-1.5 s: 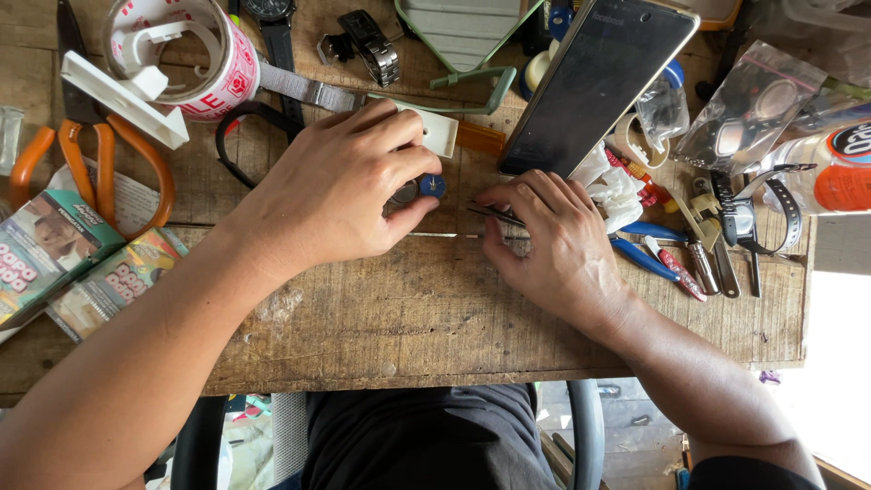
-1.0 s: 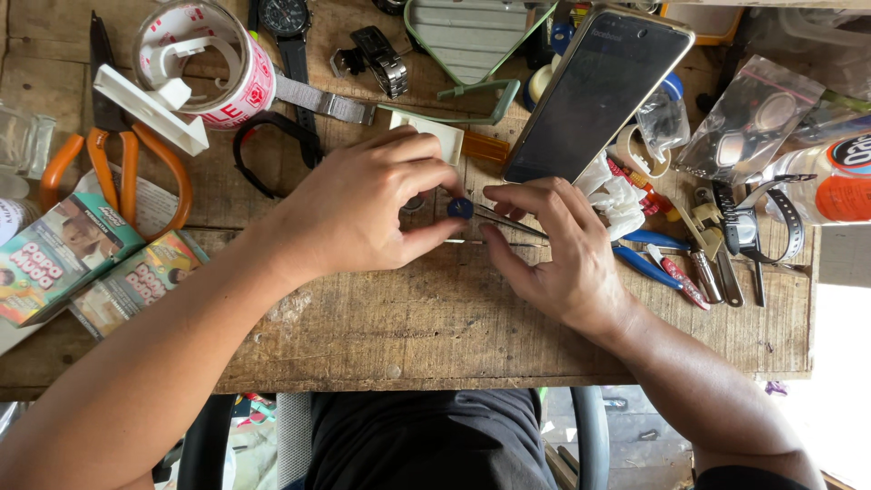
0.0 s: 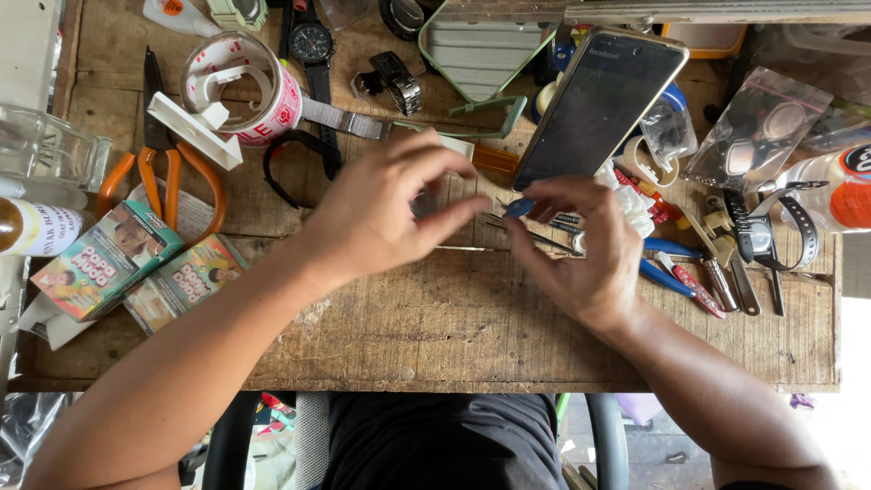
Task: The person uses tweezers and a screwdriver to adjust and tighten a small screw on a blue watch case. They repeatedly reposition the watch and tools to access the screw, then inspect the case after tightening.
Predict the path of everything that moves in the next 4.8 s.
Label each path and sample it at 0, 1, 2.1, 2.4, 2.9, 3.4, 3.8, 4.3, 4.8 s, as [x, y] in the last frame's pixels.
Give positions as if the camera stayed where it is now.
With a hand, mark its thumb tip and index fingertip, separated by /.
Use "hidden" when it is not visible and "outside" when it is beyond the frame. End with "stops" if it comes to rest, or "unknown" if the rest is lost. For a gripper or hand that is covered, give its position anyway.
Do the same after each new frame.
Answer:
blue watch case: [353, 207] [366, 213] [446, 230] [432, 226] [458, 225] [455, 221] [461, 222] stops
watch movement with blue dial: [519, 207] [539, 192] [518, 202] [510, 208] [503, 215] [497, 219] [493, 220] [491, 221] [502, 218]
left hand: [489, 206]/[476, 174] [373, 240]/[372, 198] [457, 263]/[460, 222] [425, 247]/[445, 211] [455, 255]/[470, 208] [455, 252]/[457, 189] [456, 249]/[461, 205] [473, 239]/[469, 207] [475, 238]/[499, 204]
right hand: [511, 216]/[543, 187] [528, 205]/[558, 179] [512, 216]/[532, 192] [507, 219]/[523, 197] [501, 229]/[517, 206] [494, 233]/[505, 209] [491, 234]/[507, 209] [492, 233]/[505, 208] [497, 231]/[525, 208]

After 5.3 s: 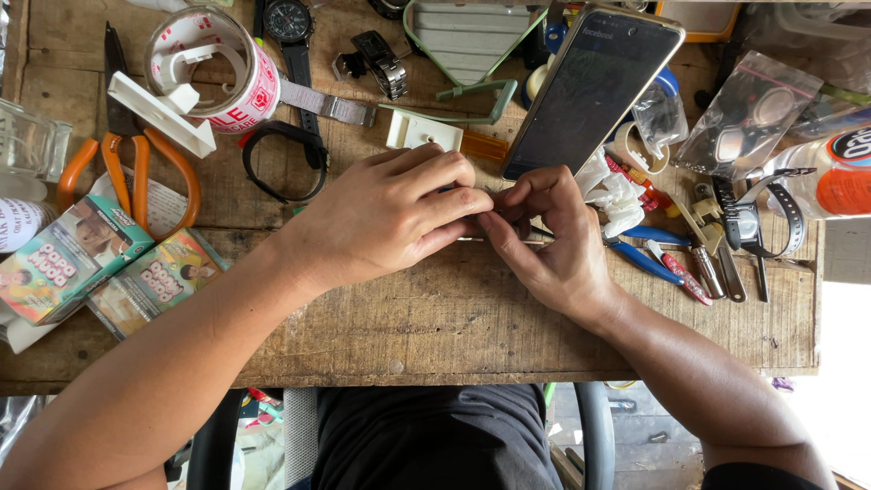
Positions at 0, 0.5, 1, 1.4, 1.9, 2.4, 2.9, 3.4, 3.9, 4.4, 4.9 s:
watch movement with blue dial: hidden hidden hidden [476, 205] [482, 204] [482, 206] [483, 206] [484, 204] [486, 201] [489, 195] [486, 191]
left hand: [466, 227]/[482, 200] [464, 226]/[485, 198] [465, 224]/[481, 198] [472, 211]/[483, 184] [479, 212]/[484, 182] [480, 211]/[485, 184] [480, 211]/[485, 183] [482, 213]/[487, 183] [484, 214]/[491, 183] [482, 216]/[496, 174] [429, 243]/[438, 183]
right hand: [489, 218]/[515, 203] [487, 218]/[514, 206] [485, 222]/[510, 202] [490, 215]/[505, 201] [492, 213]/[507, 199] [493, 212]/[506, 200] [496, 213]/[506, 199] [498, 210]/[509, 199] [499, 213]/[510, 193] [500, 208]/[513, 190] [496, 201]/[492, 181]

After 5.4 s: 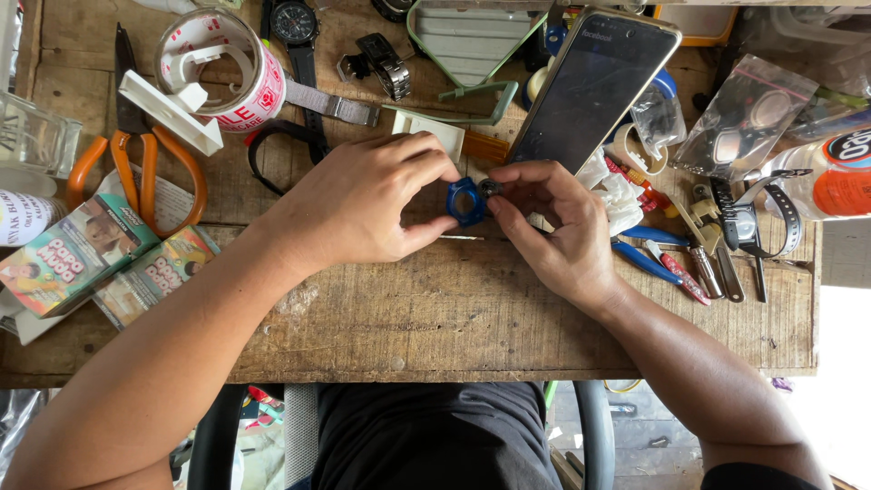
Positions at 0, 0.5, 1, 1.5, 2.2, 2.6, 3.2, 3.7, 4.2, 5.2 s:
blue watch case: [465, 201] [479, 194] [487, 184] [484, 203] [480, 206] [479, 203] [442, 152] [450, 150] [452, 165] [469, 180]
watch movement with blue dial: [489, 188] [493, 189] [499, 185] [487, 202] [483, 203] [483, 201] [441, 152] [440, 151] [447, 166] [464, 181]
left hand: [456, 228]/[450, 182] [473, 224]/[478, 175] [477, 208]/[502, 164] [467, 193]/[510, 177] [462, 189]/[501, 177] [459, 189]/[503, 175] [436, 158]/[467, 135] [441, 157]/[459, 136] [447, 170]/[464, 147] [465, 191]/[480, 162]
right hand: [495, 201]/[497, 178] [499, 206]/[501, 179] [506, 204]/[514, 169] [508, 214]/[503, 202] [496, 208]/[498, 186] [502, 204]/[500, 185] [590, 161]/[583, 158] [576, 189]/[573, 186] [502, 199]/[512, 197] [509, 197]/[519, 188]

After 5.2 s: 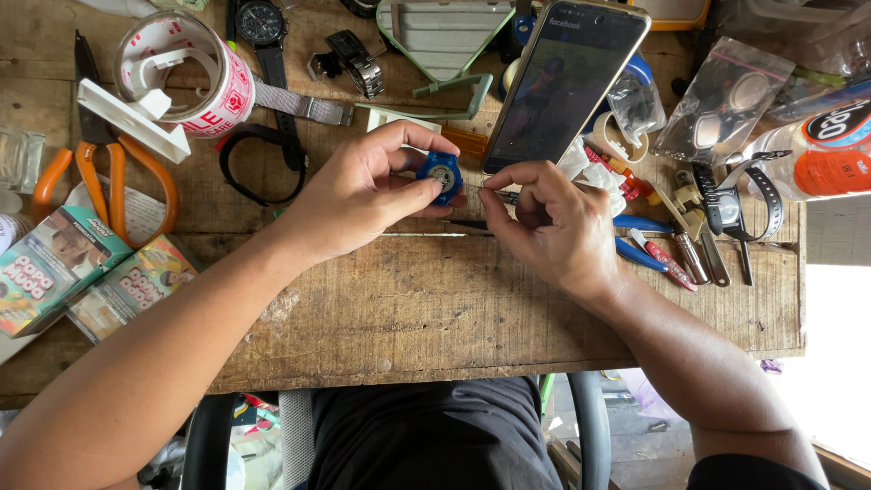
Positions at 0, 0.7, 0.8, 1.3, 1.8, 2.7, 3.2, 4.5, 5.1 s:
blue watch case: [440, 178] [444, 186] [446, 187] [446, 190] [446, 186] [448, 186] [449, 189] [451, 205] [450, 199]
watch movement with blue dial: [441, 178] [446, 188] [447, 188] [447, 190] [448, 186] [450, 188] [450, 189] [453, 205] [450, 199]
tiny watch stem with crown: [479, 188] [473, 195] [472, 196] [469, 198] [471, 193] [471, 190] [473, 192] [473, 210] [471, 205]
left hand: [442, 189]/[456, 159] [447, 203]/[461, 170] [448, 204]/[463, 171] [448, 204]/[464, 173] [450, 196]/[464, 169] [447, 191]/[464, 170] [449, 192]/[466, 174] [455, 204]/[473, 194] [450, 202]/[468, 187]
right hand: [489, 192]/[498, 183] [482, 198]/[489, 190] [481, 198]/[491, 189] [477, 204]/[482, 192] [481, 200]/[484, 187] [480, 196]/[484, 190] [480, 199]/[485, 187] [480, 216]/[483, 202] [478, 212]/[482, 195]

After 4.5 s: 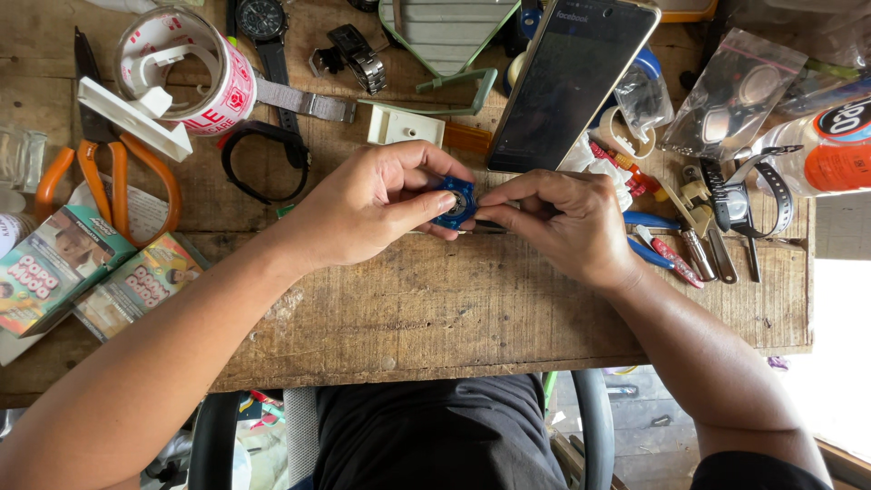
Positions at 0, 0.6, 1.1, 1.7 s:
blue watch case: [455, 203] [454, 197] [444, 182] [437, 172]
watch movement with blue dial: [456, 203] [454, 197] [446, 182] [438, 172]
left hand: [458, 201]/[476, 192] [453, 199]/[472, 184] [449, 186]/[462, 167] [438, 171]/[455, 155]

